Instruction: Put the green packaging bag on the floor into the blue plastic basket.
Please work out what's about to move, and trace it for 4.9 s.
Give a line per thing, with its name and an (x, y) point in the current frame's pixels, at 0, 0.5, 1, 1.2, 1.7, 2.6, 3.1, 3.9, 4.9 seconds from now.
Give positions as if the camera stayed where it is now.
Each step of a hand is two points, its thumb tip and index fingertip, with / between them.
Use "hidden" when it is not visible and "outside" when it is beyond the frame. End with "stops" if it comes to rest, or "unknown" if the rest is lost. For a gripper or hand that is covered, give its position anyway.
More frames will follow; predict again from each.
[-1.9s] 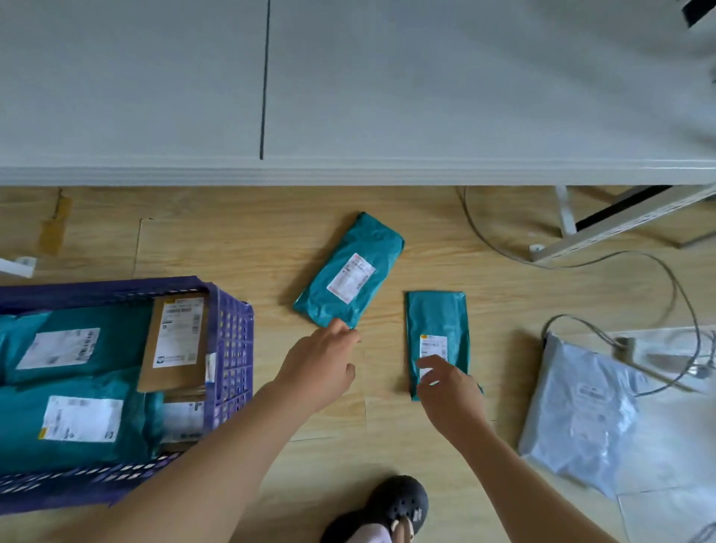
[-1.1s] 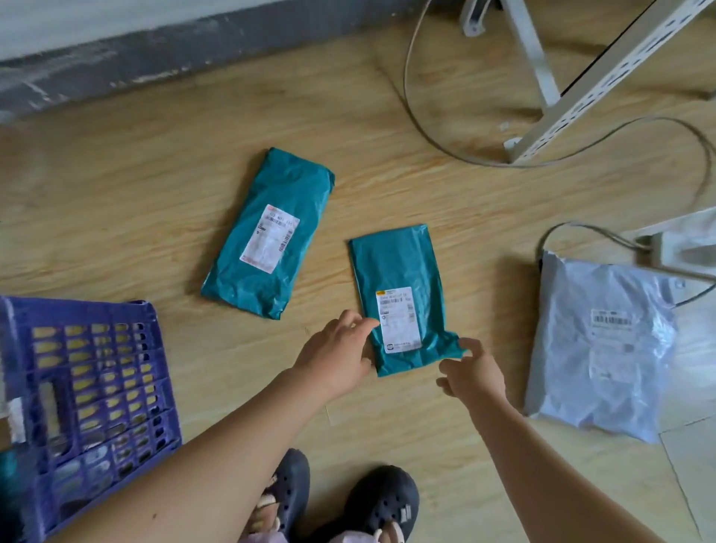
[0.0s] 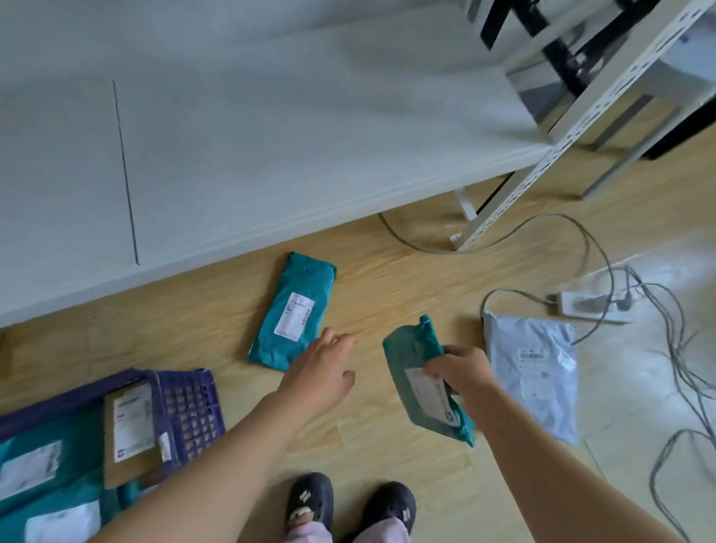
green packaging bag with yellow-marked label: (425, 378) (382, 363) outside outside outside outside (30, 469) (27, 470) (33, 464)
left hand: (353, 364)/(359, 328) (256, 391)/(255, 265) unknown
right hand: (427, 374)/(420, 361) (493, 425)/(439, 380) unknown

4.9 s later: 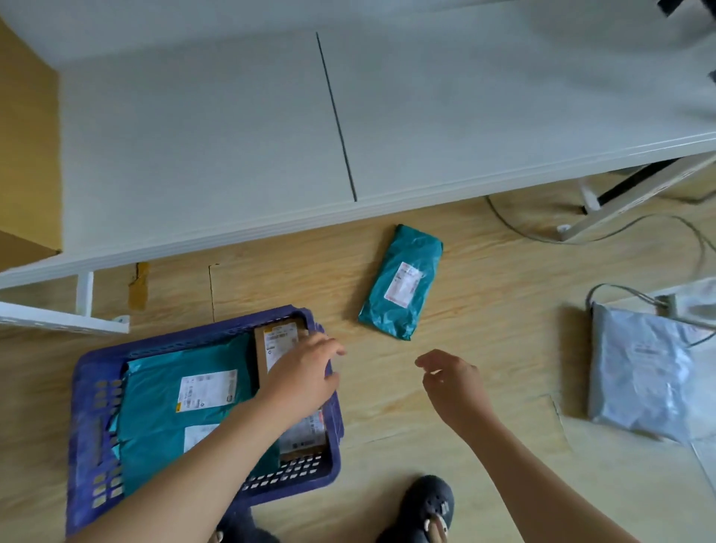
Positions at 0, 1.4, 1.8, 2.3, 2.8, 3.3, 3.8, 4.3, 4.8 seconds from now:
green packaging bag with red-marked label: (402, 282) (408, 281) (424, 302) (466, 361) (330, 425) (153, 469) (159, 456) (177, 448) (158, 454)
left hand: (343, 365)/(351, 343) (381, 300)/(382, 282) (395, 307)/(393, 284) (416, 346)/(415, 288) (250, 405)/(256, 357) (99, 443)/(104, 423) (129, 439)/(131, 432) (149, 451)/(162, 420) (150, 429)/(159, 382)
right hand: (433, 377)/(412, 361) (405, 304)/(408, 307) (434, 312)/(437, 309) (513, 370)/(518, 377) (396, 386)/(369, 382) (239, 426)/(231, 413) (216, 438)/(201, 398) (217, 441)/(199, 410) (211, 432)/(201, 412)

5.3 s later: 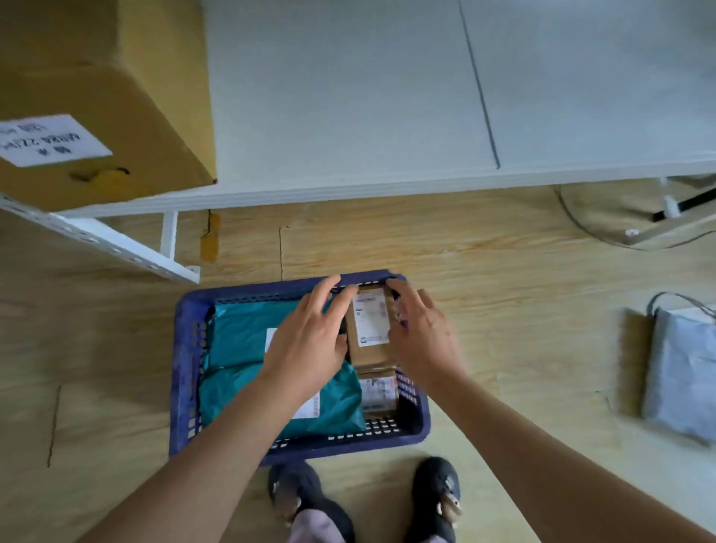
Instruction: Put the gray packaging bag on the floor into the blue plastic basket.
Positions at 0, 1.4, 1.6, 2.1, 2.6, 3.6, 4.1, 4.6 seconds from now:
gray packaging bag: (685, 373) (685, 373) (685, 373) (685, 373) (685, 373) outside outside outside
left hand: (342, 327)/(355, 275) outside outside outside outside/(672, 332) outside outside outside
right hand: (398, 322)/(386, 274) outside outside outside outside outside outside outside

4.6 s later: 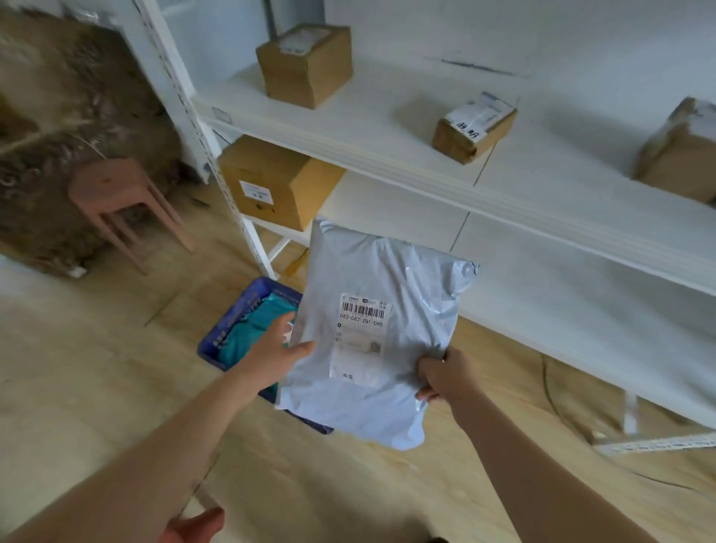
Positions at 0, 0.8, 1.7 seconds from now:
gray packaging bag: (373, 333) (284, 282) (268, 338)
left hand: (319, 339)/(299, 310) (250, 272)/(242, 265) (244, 335)/(257, 314)
right hand: (427, 369)/(423, 366) (305, 285)/(307, 284) (288, 342)/(297, 337)

